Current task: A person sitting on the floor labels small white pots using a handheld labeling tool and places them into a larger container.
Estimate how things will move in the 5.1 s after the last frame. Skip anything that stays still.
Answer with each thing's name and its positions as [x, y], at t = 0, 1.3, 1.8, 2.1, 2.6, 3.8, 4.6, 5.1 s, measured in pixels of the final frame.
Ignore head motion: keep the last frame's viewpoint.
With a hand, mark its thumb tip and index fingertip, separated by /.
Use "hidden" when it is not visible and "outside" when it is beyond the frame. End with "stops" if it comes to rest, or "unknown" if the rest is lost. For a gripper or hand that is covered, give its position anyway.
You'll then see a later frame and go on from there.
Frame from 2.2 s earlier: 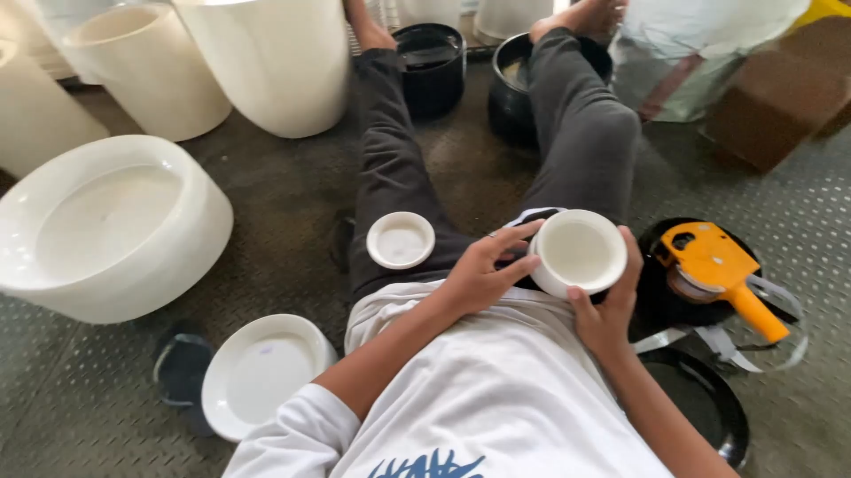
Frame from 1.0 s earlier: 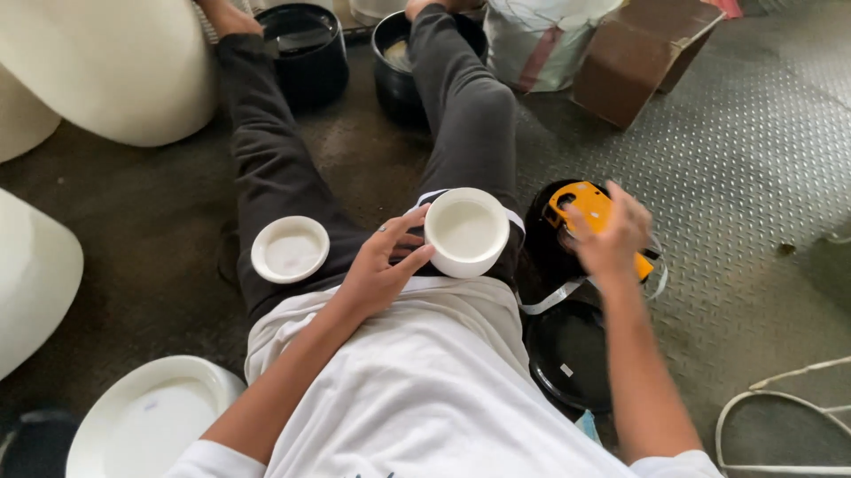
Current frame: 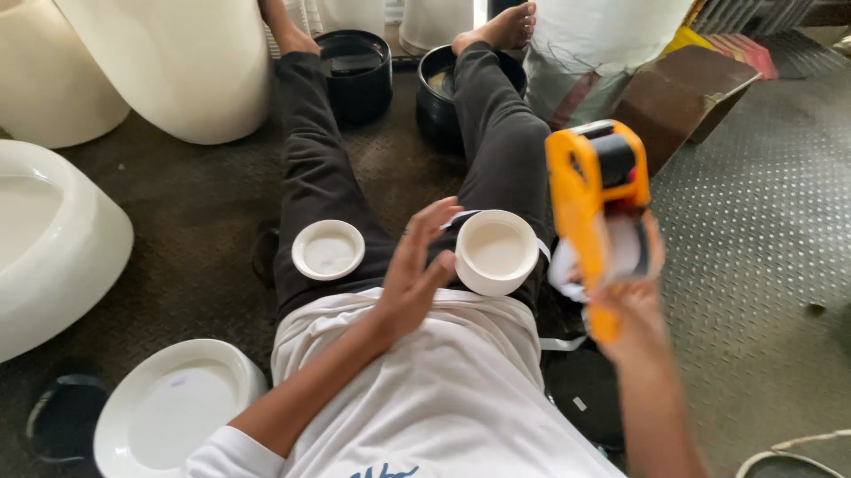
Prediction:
orange handheld label gun: [600, 206] [487, 310] [487, 313] [486, 316] [487, 316] [487, 314] [487, 314] [492, 330]
left hand: [453, 253]/[451, 197] [477, 338]/[509, 294] [473, 337]/[510, 290] [480, 340]/[501, 303] [462, 347]/[500, 304] [464, 343]/[501, 302] [467, 346]/[500, 308] [478, 362]/[508, 312]
right hand: [585, 290]/[625, 282] [519, 296]/[497, 288] [519, 292]/[496, 283] [513, 298]/[495, 290] [510, 298]/[497, 288] [510, 296]/[495, 286] [505, 290]/[505, 302] [509, 298]/[507, 319]

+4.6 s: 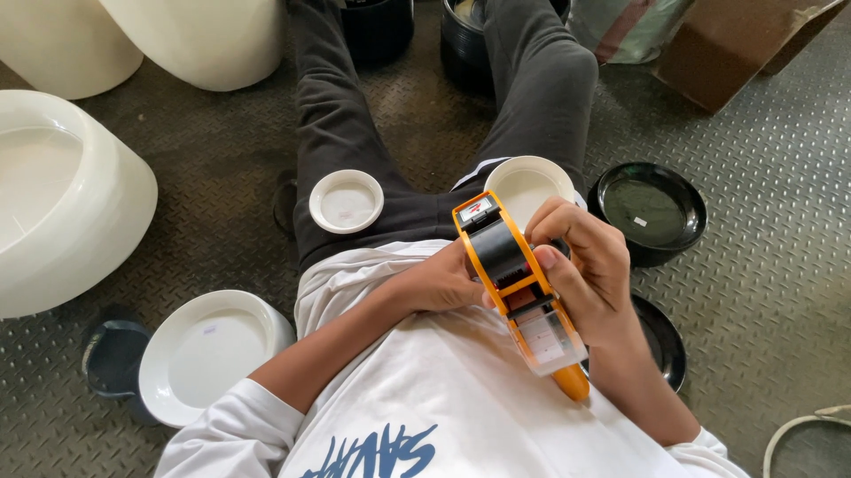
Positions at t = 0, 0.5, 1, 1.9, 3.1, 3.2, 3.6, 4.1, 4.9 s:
orange handheld label gun: [515, 278] [520, 294] [527, 289] [533, 277] [531, 288] [528, 287] [530, 271] [510, 256] [525, 286]
left hand: [491, 307]/[529, 266] [503, 324]/[538, 271] [514, 313]/[538, 277] [519, 290]/[539, 285] [490, 279]/[533, 260] [491, 279]/[526, 264] [498, 257]/[530, 275] [472, 228]/[524, 255] [492, 250]/[527, 281]
right hand: [536, 249]/[536, 262] [541, 258]/[537, 281] [549, 249]/[538, 275] [549, 244]/[534, 263] [575, 257]/[551, 266] [565, 262]/[553, 282] [565, 238]/[549, 258] [556, 223]/[537, 239] [565, 270]/[548, 280]

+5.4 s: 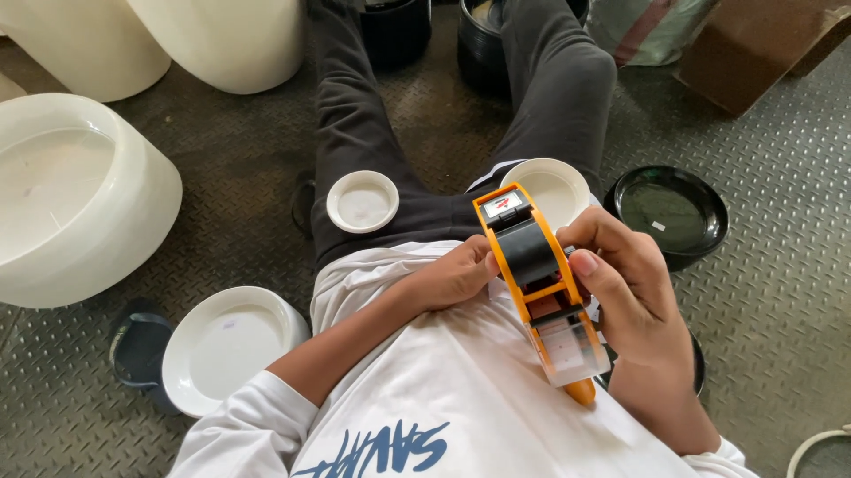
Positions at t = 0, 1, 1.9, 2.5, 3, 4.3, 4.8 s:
left hand: [497, 255]/[545, 271] [498, 255]/[542, 266] [516, 247]/[541, 256] [518, 245]/[537, 273] [503, 250]/[531, 281] [505, 248]/[533, 277] [505, 248]/[543, 272]
right hand: [581, 254]/[563, 269] [580, 256]/[563, 254] [572, 262]/[557, 241] stops

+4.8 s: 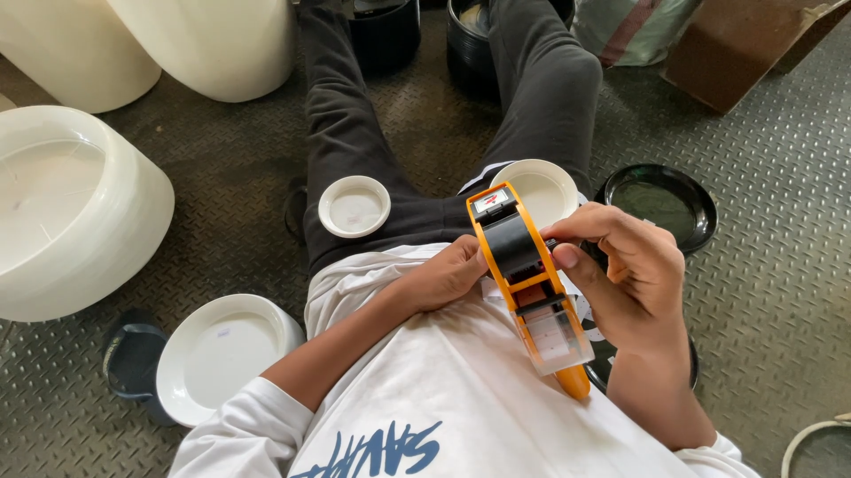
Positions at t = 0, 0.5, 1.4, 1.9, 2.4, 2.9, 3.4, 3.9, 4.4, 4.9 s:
right hand: [559, 247]/[548, 236] [560, 248]/[550, 238] [564, 244]/[556, 239] [569, 249]/[556, 237] [577, 239]/[563, 236] [571, 245]/[560, 239] [573, 234]/[557, 258] [577, 241]/[556, 251] [579, 260]/[566, 241] [578, 260]/[567, 242]

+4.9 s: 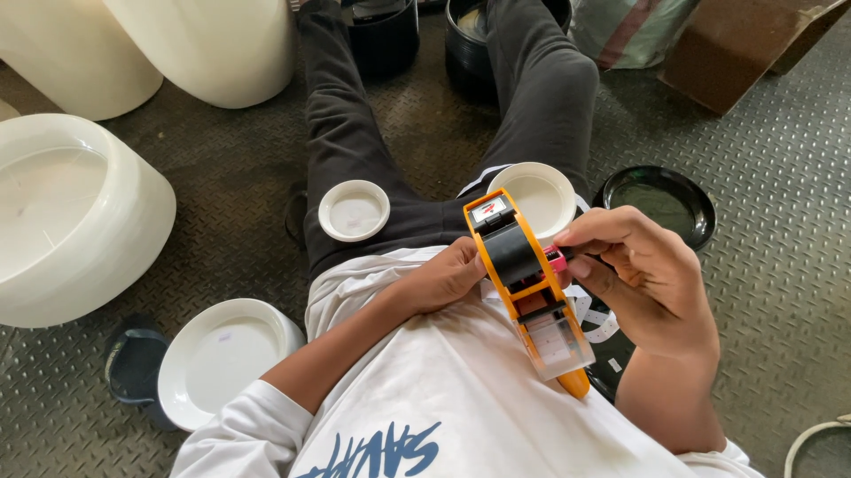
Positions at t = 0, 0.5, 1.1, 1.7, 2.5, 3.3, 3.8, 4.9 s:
orange handheld label gun: [525, 281] [525, 282] [525, 281] [524, 284] [525, 281] [518, 278] [513, 273] [502, 271]
left hand: [491, 256]/[534, 272] [490, 255]/[533, 272] [488, 257]/[529, 280] [508, 250]/[533, 267] [513, 253]/[533, 269] [497, 251]/[531, 273] [490, 248]/[524, 266] [425, 313]/[456, 313]
right hand: [575, 261]/[563, 243] [576, 262]/[566, 240] [571, 257]/[568, 237] [575, 260]/[566, 243] [579, 256]/[576, 230] [670, 289]/[571, 256] [642, 305]/[565, 258] [570, 326]/[535, 266]

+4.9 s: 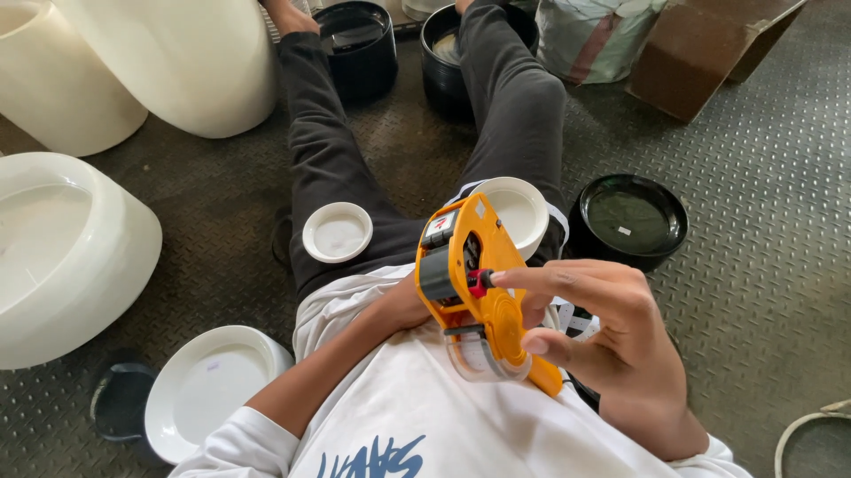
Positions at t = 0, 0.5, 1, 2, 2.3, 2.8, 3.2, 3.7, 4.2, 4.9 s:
orange handheld label gun: [476, 288] [473, 282] [477, 298] [485, 292] [497, 297] [509, 319] [516, 356] [577, 333] [570, 325] [559, 324]
left hand: [409, 332]/[440, 330] [433, 336]/[463, 332] [427, 357]/[458, 348] [495, 268]/[523, 257] [483, 272]/[506, 248] [475, 267]/[501, 260] [493, 285]/[493, 295] [492, 311]/[516, 277] [518, 319]/[528, 246] [549, 318]/[550, 264]
right hand: [525, 338]/[496, 283] [508, 343]/[493, 307] [501, 328]/[508, 234] [499, 325]/[485, 199] [554, 364]/[501, 226] [565, 385]/[530, 285] [518, 352]/[505, 292] [524, 296]/[525, 285] [540, 294]/[537, 286] [560, 283]/[554, 278]

